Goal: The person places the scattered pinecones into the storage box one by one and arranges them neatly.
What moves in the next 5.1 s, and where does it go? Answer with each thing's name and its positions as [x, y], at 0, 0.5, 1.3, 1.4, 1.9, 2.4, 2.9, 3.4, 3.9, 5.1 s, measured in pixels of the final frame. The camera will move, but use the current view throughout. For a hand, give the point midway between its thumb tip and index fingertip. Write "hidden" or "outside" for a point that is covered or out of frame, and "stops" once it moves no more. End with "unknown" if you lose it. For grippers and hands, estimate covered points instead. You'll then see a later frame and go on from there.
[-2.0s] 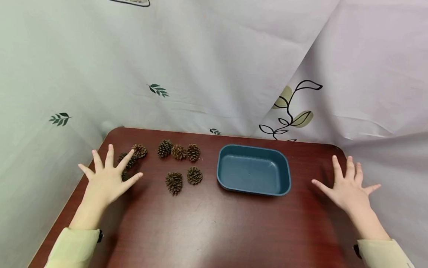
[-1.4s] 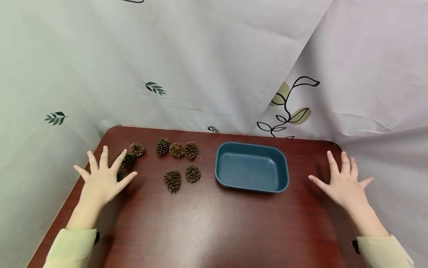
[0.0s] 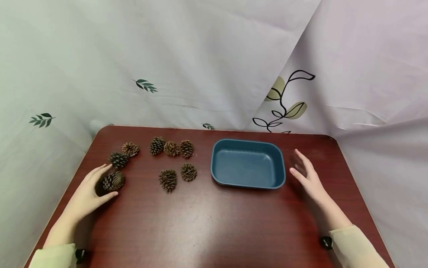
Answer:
brown pinecone: [114, 182] [114, 182] [113, 182] [112, 182] [115, 182] [126, 179] [144, 172] [164, 166] [184, 164] [219, 165]
left hand: [107, 180] [104, 181] [103, 184] [103, 185] [105, 185] [118, 181] [137, 173] [158, 167] [180, 165] [220, 167]
right hand: [292, 160] [285, 160] [278, 161] stops

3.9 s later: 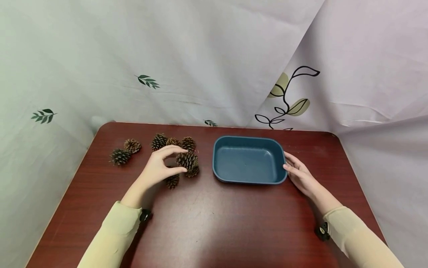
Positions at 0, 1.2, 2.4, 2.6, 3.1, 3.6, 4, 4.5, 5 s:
brown pinecone: [187, 161] [222, 162] [226, 169] stops
left hand: [183, 162] [222, 164] [227, 172] [226, 172] [226, 171] [219, 162] [207, 159] [191, 161] [186, 166]

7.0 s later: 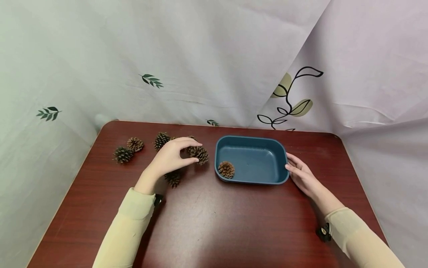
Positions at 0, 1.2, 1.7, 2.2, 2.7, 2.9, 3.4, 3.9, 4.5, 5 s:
brown pinecone: [199, 155] [234, 157] [242, 163] [243, 167] [243, 170] [243, 170] [242, 171] stops
left hand: [196, 154] [234, 157] [243, 163] [245, 168] [245, 170] [244, 171] [245, 172] [244, 174] [243, 173] [243, 170]

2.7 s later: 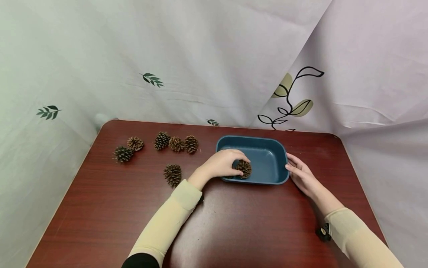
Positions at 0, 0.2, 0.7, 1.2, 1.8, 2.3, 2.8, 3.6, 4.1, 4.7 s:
left hand: [245, 170] [245, 171] [245, 172] [244, 174] [244, 173] [243, 170] [236, 166] [218, 163] [203, 162] [184, 164]

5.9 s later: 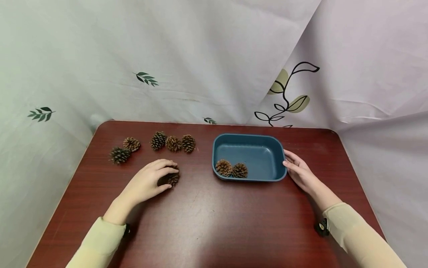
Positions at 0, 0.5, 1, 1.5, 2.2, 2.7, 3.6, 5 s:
brown pinecone: [171, 178] [174, 176] [175, 174] [176, 172] [183, 168] [191, 165] [211, 157] [251, 158]
left hand: [170, 180] [174, 178] [174, 177] [176, 175] [184, 170] [193, 166] [214, 159] [255, 160]

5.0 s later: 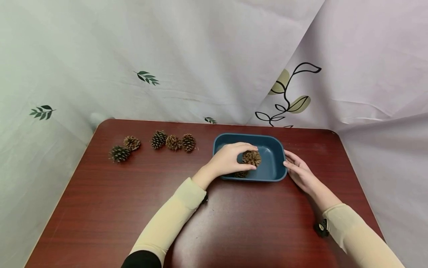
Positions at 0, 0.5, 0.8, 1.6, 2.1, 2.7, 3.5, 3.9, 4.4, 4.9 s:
brown pinecone: [251, 159] [257, 162] [257, 167] [256, 169] [259, 168] [257, 169] stops
left hand: [256, 161] [262, 165] [262, 169] [261, 172] [264, 171] [262, 172] [261, 173] [260, 170] [259, 169] [253, 158]

